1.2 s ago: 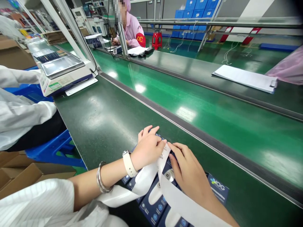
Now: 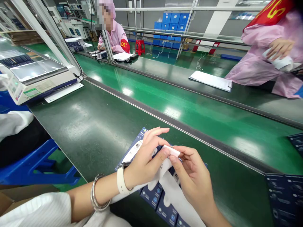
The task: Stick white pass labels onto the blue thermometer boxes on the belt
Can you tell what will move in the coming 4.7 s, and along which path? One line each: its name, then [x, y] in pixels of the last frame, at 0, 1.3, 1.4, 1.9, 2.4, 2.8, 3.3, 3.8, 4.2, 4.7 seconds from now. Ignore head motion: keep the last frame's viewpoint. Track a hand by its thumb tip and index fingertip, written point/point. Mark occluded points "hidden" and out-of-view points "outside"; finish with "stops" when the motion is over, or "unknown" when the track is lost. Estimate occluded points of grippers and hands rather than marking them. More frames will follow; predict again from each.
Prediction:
white QC pass label strip: [166, 164] [169, 161] [169, 161] [169, 163] [170, 166] [166, 163] [172, 188] [182, 196] [186, 175] [187, 172]
left hand: [167, 151]/[172, 150] [167, 145]/[165, 155] [168, 145]/[167, 154] [168, 145]/[164, 155] [169, 144]/[163, 157] [164, 144]/[159, 158] [177, 166]/[181, 160] [186, 167]/[172, 181] [191, 156]/[189, 170] [189, 152]/[187, 164]
right hand: [173, 158]/[173, 149] [179, 152]/[179, 152] [179, 152]/[178, 152] [177, 154]/[175, 145] [175, 157]/[170, 148] [172, 147]/[174, 148] [183, 170]/[181, 164] [191, 176]/[190, 185] [200, 163]/[197, 165] [194, 163]/[185, 154]

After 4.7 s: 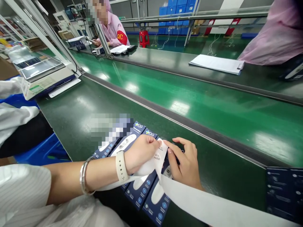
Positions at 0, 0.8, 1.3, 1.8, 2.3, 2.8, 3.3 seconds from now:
white QC pass label strip: [160, 159] [152, 162] [142, 159] [127, 148] [126, 156] [130, 155] [137, 151]
blue thermometer box: [112, 139] [112, 139] [103, 128] [94, 122] stops
blue thermometer box: [126, 143] [126, 143] [109, 135] [100, 129] stops
blue thermometer box: [140, 149] [140, 149] [117, 146] [106, 140] stops
blue thermometer box: [143, 177] [143, 177] [122, 161] [115, 155] stops
blue thermometer box: [160, 189] [160, 189] [124, 183] [113, 175] stops
left hand: [165, 140]/[161, 152] [157, 140]/[156, 154] [146, 143]/[141, 157] [128, 131]/[123, 146] [132, 136]/[128, 145] [133, 142]/[127, 155] [142, 142]/[140, 151]
right hand: [172, 152]/[164, 142] [162, 146]/[164, 145] [150, 153]/[162, 143] [136, 140]/[140, 134] [135, 146]/[138, 145] [142, 148]/[143, 164] [153, 149]/[151, 140]

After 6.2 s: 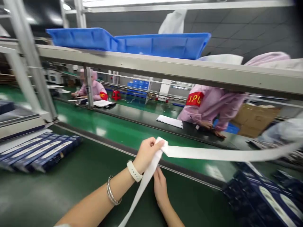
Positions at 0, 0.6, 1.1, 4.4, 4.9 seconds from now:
white QC pass label strip: [161, 148] [162, 166] [165, 167] [111, 210] [129, 223]
left hand: [164, 142]/[156, 150] [157, 166]/[154, 164] [163, 171]/[165, 166] [126, 130]/[123, 128] [129, 153]/[129, 152]
right hand: [154, 169]/[150, 164] [169, 162]/[168, 165] [175, 162]/[173, 165] [163, 224]/[157, 177] unknown

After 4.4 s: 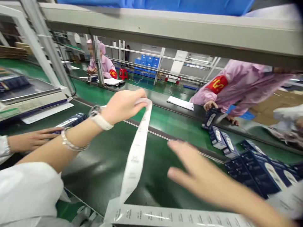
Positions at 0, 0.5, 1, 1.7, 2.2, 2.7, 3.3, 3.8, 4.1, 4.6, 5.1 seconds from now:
white QC pass label strip: [135, 161] [142, 174] [159, 163] [171, 158] [174, 151] [173, 154] [171, 154] [170, 153] [172, 151] [174, 153] [174, 153]
left hand: [144, 103]/[141, 101] [141, 127]/[140, 126] [140, 143]/[138, 142] [179, 124]/[174, 126] [190, 129]/[185, 129] [186, 128]/[182, 129] [188, 131]/[185, 132] [189, 130]/[184, 133] [190, 130]/[186, 133] stops

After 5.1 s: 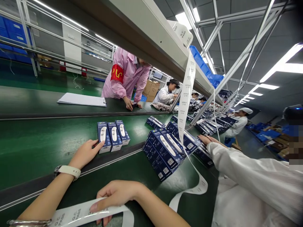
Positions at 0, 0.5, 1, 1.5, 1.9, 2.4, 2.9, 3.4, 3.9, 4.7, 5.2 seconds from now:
white QC pass label strip: [81, 213] [83, 213] [82, 214] [81, 214] [81, 215] [81, 215] [81, 215] [78, 216] [80, 216] [71, 217] [73, 216]
left hand: [105, 141]/[102, 143] [105, 141]/[102, 143] [105, 142]/[102, 143] [106, 142]/[102, 143] [106, 142]/[102, 143] [106, 142]/[103, 143] [106, 142]/[103, 143] [104, 142]/[101, 148] [98, 142]/[96, 150] [92, 141]/[88, 149] [90, 141]/[87, 146]
right hand: [93, 216]/[97, 217] [93, 216]/[98, 218] [93, 217]/[98, 217] [93, 217]/[97, 218] [94, 217]/[98, 218] [93, 216]/[99, 218] [94, 215]/[98, 217] [94, 214]/[101, 215] [93, 211]/[103, 210] [89, 213]/[104, 207] [90, 212]/[100, 211]

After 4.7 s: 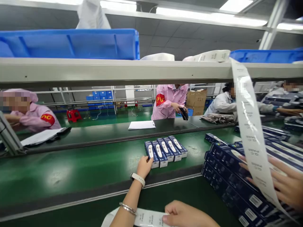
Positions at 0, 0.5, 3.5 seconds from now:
left hand: [152, 157]/[150, 163] [150, 157]/[149, 160] [150, 152]/[147, 154]
right hand: [162, 219]/[173, 223] [162, 218]/[169, 225] [174, 162]/[175, 160]

